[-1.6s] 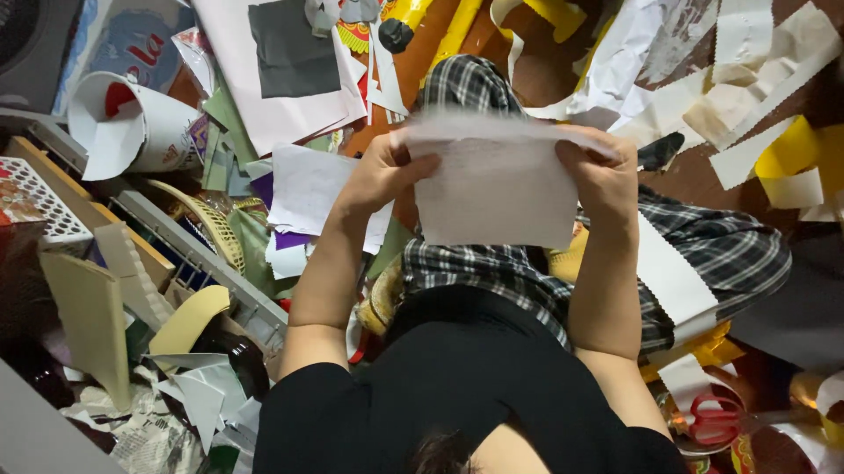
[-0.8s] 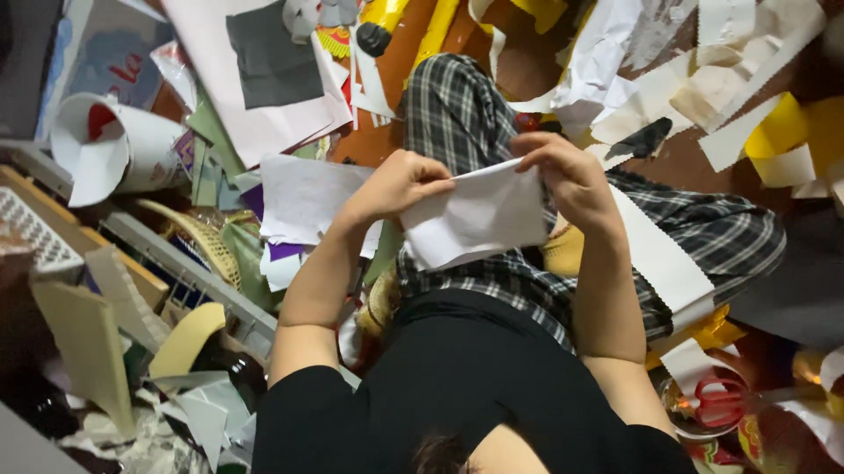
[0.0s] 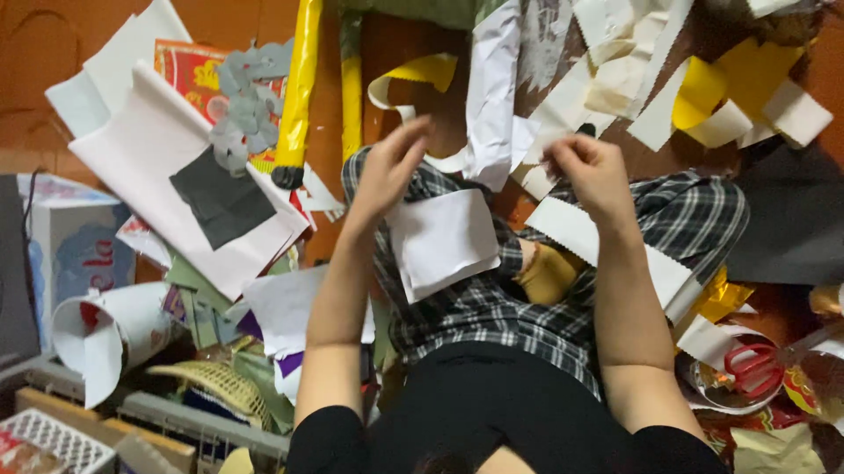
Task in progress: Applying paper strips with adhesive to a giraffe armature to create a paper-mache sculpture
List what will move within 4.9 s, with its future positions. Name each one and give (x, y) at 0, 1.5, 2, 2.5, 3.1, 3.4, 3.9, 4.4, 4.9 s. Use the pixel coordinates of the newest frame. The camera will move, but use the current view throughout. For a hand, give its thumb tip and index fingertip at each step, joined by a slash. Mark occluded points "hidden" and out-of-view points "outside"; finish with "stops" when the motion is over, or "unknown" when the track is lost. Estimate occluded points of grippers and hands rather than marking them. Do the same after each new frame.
white paper sheet: (444, 242) (444, 242) (444, 242) (444, 242) (444, 242) (444, 242) (444, 242) (444, 242) (494, 205)
giraffe armature: (402, 7) outside outside outside (399, 1) (395, 1) (398, 8) (497, 78) (428, 22)
left hand: (427, 145)/(431, 120) (514, 107)/(484, 68) (508, 96)/(502, 94) (482, 122)/(491, 110) (472, 114)/(484, 114) (474, 114)/(486, 114) (465, 121)/(497, 127) (469, 125)/(481, 127) (473, 182)/(473, 149)
right hand: (551, 147)/(546, 150) (547, 55)/(500, 75) (518, 136)/(537, 127) (461, 151)/(461, 150) (467, 193)/(466, 172) (471, 187)/(463, 180) (480, 143)/(530, 107) (487, 130)/(495, 112) (493, 132)/(500, 113)

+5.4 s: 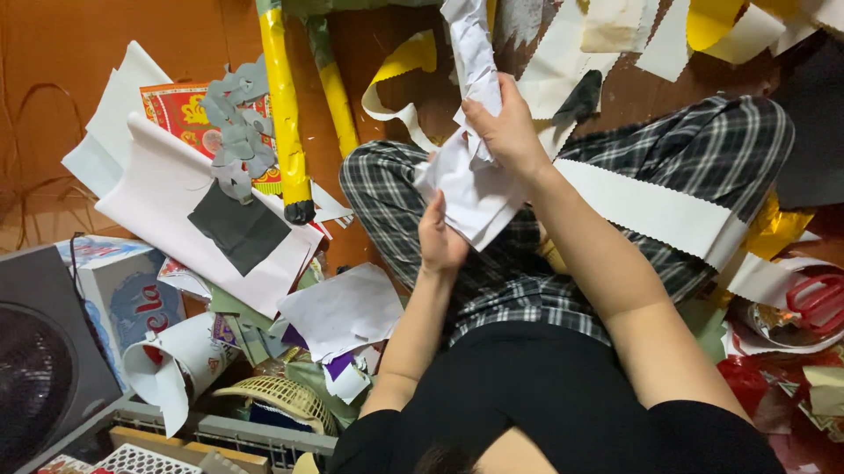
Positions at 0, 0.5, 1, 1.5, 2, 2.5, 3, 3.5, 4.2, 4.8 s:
white paper sheet: (472, 195) (464, 193) (436, 166) (425, 158) (440, 137) (384, 130) (395, 127) (433, 142) (445, 155) (402, 172)
giraffe armature: (363, 5) (361, 9) (467, 41) (462, 39) (456, 38) outside outside outside outside outside
left hand: (441, 194)/(459, 173) (430, 164)/(464, 137) (439, 163)/(452, 135) (466, 152)/(453, 127) (471, 127)/(453, 123) (483, 112)/(462, 82) (483, 109)/(468, 81) (479, 104)/(461, 82) (481, 105)/(466, 83) (483, 106)/(470, 83)
right hand: (469, 106)/(481, 80) (463, 110)/(480, 72) (458, 119)/(463, 117) (456, 206)/(464, 152) (501, 127)/(491, 144) (479, 122)/(481, 133) (500, 171)/(509, 170) (517, 154)/(507, 150) (519, 152)/(530, 128) (493, 188)/(521, 164)

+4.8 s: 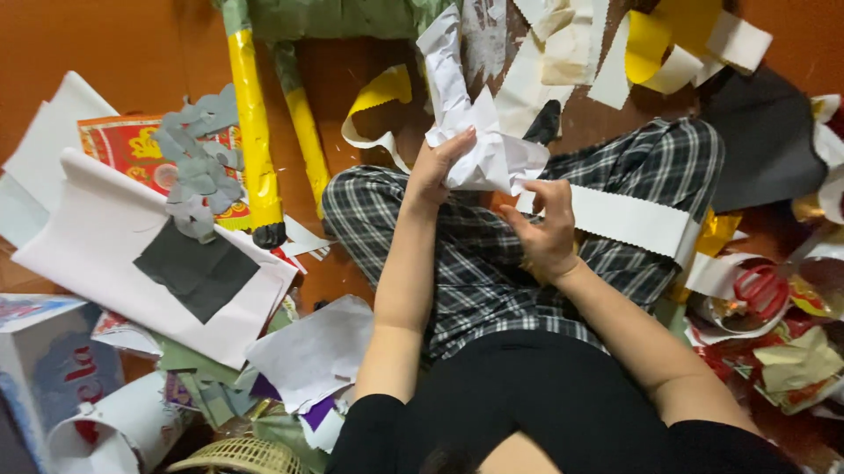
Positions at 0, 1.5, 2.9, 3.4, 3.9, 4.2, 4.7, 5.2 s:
white paper sheet: (491, 155) (454, 132) (461, 144) (462, 139) (457, 149) (459, 149) (459, 148) (452, 145)
giraffe armature: (343, 17) (320, 30) (438, 36) (443, 43) (445, 52) (448, 51) (443, 54) outside
left hand: (473, 133)/(454, 116) (454, 117)/(460, 116) (473, 135)/(474, 132) (467, 137)/(473, 126) (460, 136)/(469, 130) (461, 135)/(470, 131) (467, 129)/(470, 135) (460, 138)/(455, 131)
right hand: (497, 203)/(522, 178) (449, 133)/(466, 119) (421, 69)/(454, 22) (449, 171)/(472, 103) (452, 186)/(464, 118) (448, 187)/(463, 118) (472, 154)/(484, 99) (542, 158)/(541, 136)

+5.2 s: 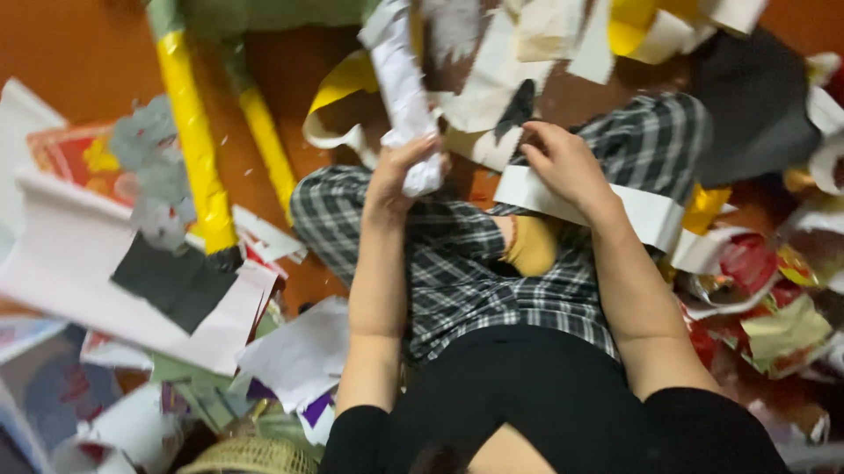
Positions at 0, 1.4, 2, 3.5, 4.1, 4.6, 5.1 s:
white paper sheet: (419, 165) (430, 156) (445, 152) stops
giraffe armature: (290, 13) outside (371, 86) stops
black paper square: hidden (696, 91) (731, 67) (562, 182) (520, 208) (554, 185) (537, 176)
black paper sheet: hidden hidden hidden (685, 93) (726, 98) stops
left hand: (434, 140)/(429, 131) (345, 102)/(406, 97) (342, 80)/(373, 63) (516, 194)/(527, 181) (473, 216)/(452, 219) (481, 244)/(494, 231) (485, 207)/(525, 223)
right hand: (526, 152)/(524, 128) (705, 146)/(702, 158) (725, 133)/(740, 135) (640, 133)/(679, 97) (627, 173)/(652, 116) (580, 161)/(576, 156) (564, 162)/(546, 153)

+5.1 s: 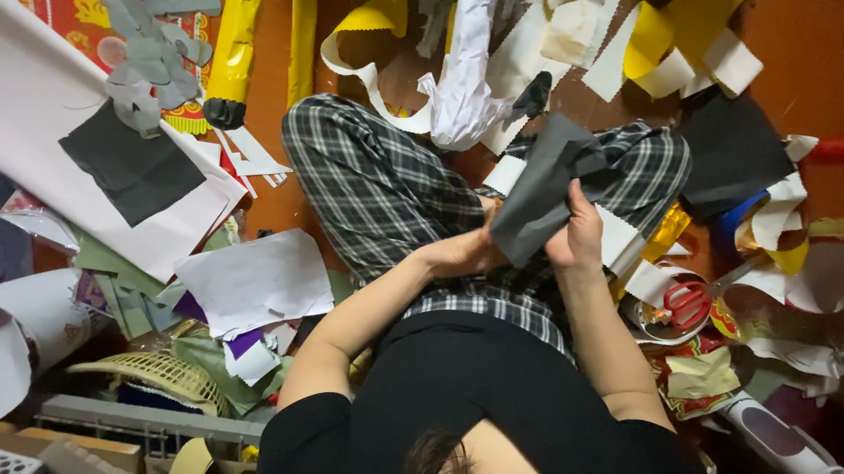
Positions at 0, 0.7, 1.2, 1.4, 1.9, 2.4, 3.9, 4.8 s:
giraffe armature: (471, 29) (471, 29) (471, 29) (471, 29) (554, 56) (515, 55) (514, 58) (508, 48)
black paper square: (547, 187) (440, 194) (457, 198) (461, 202) (452, 167) (455, 153) (467, 158) (470, 149)
left hand: (488, 203)/(523, 229) (397, 173)/(368, 143) (409, 167)/(431, 165) (412, 165)/(436, 166) (430, 178)/(443, 168) (476, 166)/(458, 150) (462, 164)/(445, 149) (469, 136)/(445, 107)
right hand: (576, 182)/(561, 168) (487, 174)/(478, 162) (501, 180)/(509, 157) (556, 180)/(603, 137) (490, 164)/(494, 168) (487, 168)/(523, 149) (502, 196)/(519, 168) (477, 131)/(486, 128)

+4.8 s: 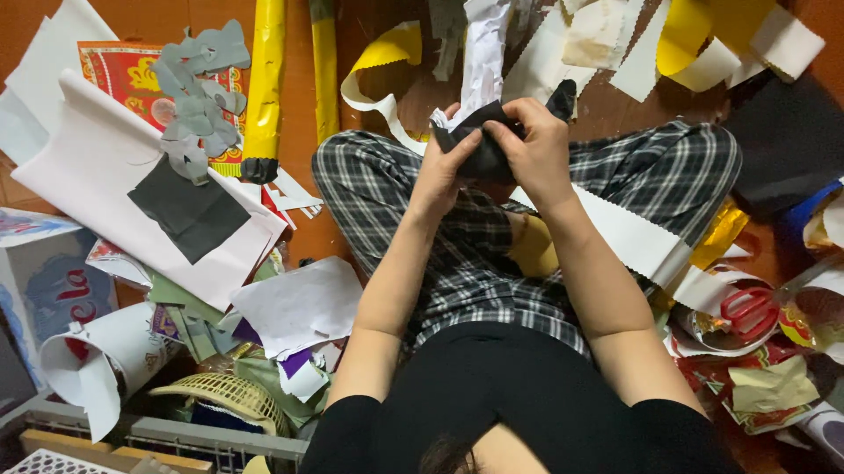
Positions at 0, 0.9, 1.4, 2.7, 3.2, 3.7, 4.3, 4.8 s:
giraffe armature: (484, 46) (483, 44) (491, 40) (492, 43) (490, 43) (490, 55) (485, 44) outside
black paper square: (480, 145) (498, 156) (507, 155) (488, 156) (483, 161) (485, 164) (480, 157) (486, 170)
long white zigzag-edged strip: (630, 234) (630, 234) (630, 234) (630, 234) (630, 234) (630, 234) (641, 234) (629, 197)
left hand: (478, 132)/(454, 104) (502, 134)/(492, 108) (507, 131)/(497, 111) (515, 135)/(504, 109) (501, 128)/(509, 127) (507, 131)/(505, 94) (509, 129)/(493, 113) (508, 143)/(512, 147)
right hand: (484, 127)/(493, 122) (529, 181)/(534, 151) (515, 196)/(519, 158) (506, 137)/(524, 118) (510, 121)/(515, 95) (504, 134)/(506, 127) (547, 185)/(565, 159) (603, 157)/(620, 127)

